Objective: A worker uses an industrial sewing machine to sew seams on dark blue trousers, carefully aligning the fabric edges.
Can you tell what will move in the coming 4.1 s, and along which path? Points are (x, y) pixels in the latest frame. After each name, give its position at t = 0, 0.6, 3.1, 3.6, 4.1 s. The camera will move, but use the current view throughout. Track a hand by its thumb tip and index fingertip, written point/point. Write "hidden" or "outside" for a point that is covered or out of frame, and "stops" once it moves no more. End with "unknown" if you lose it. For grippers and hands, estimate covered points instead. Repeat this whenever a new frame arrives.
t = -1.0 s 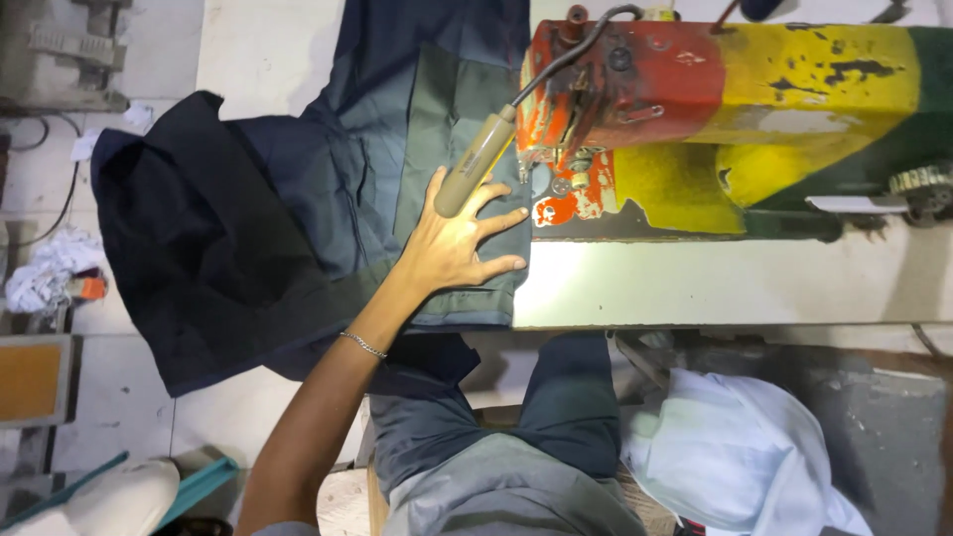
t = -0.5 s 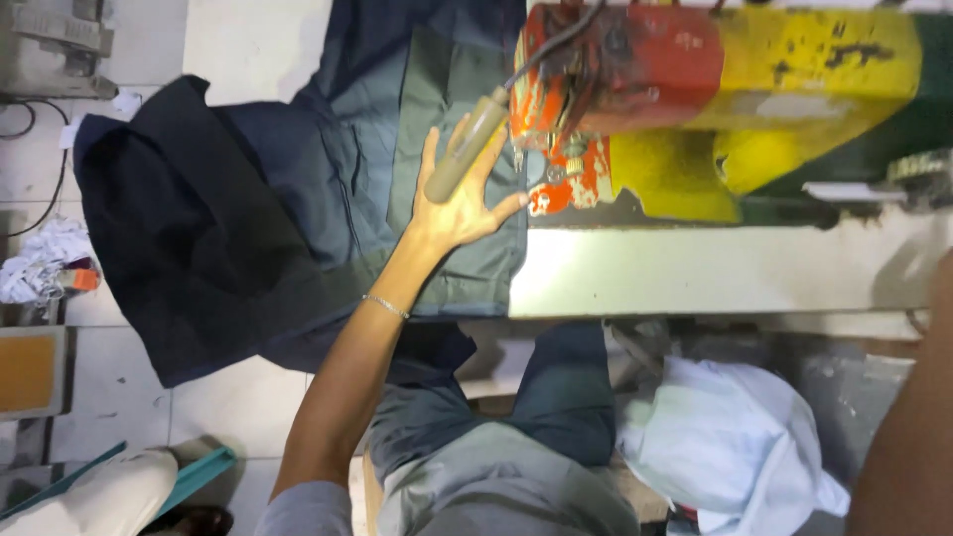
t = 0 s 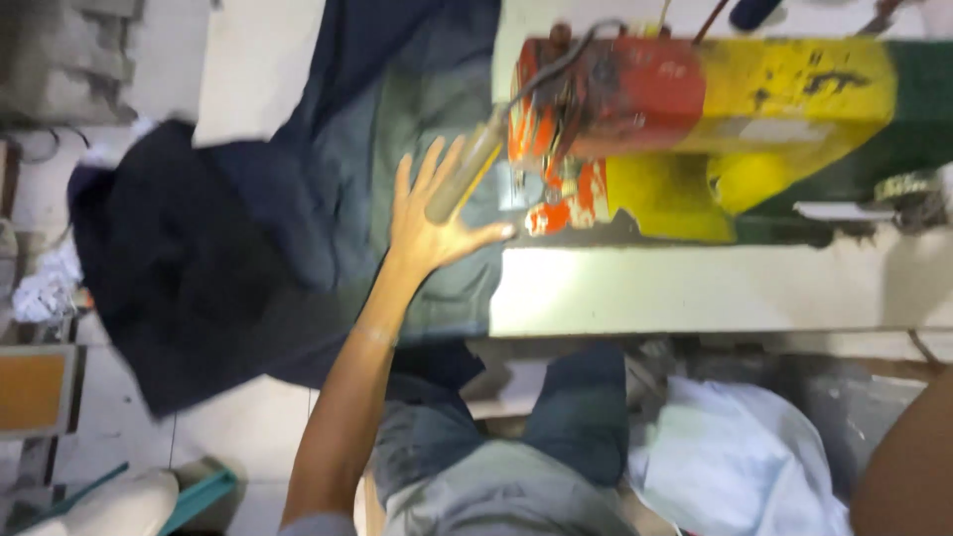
dark blue trousers: (313, 216) (293, 225) hidden hidden hidden
dark blue trousers: hidden hidden (357, 463) (328, 432) (273, 383)
left hand: (513, 228)/(479, 150) (475, 227)/(465, 186) (382, 424)/(364, 392) (303, 470)/(318, 483) (224, 157)/(115, 88)

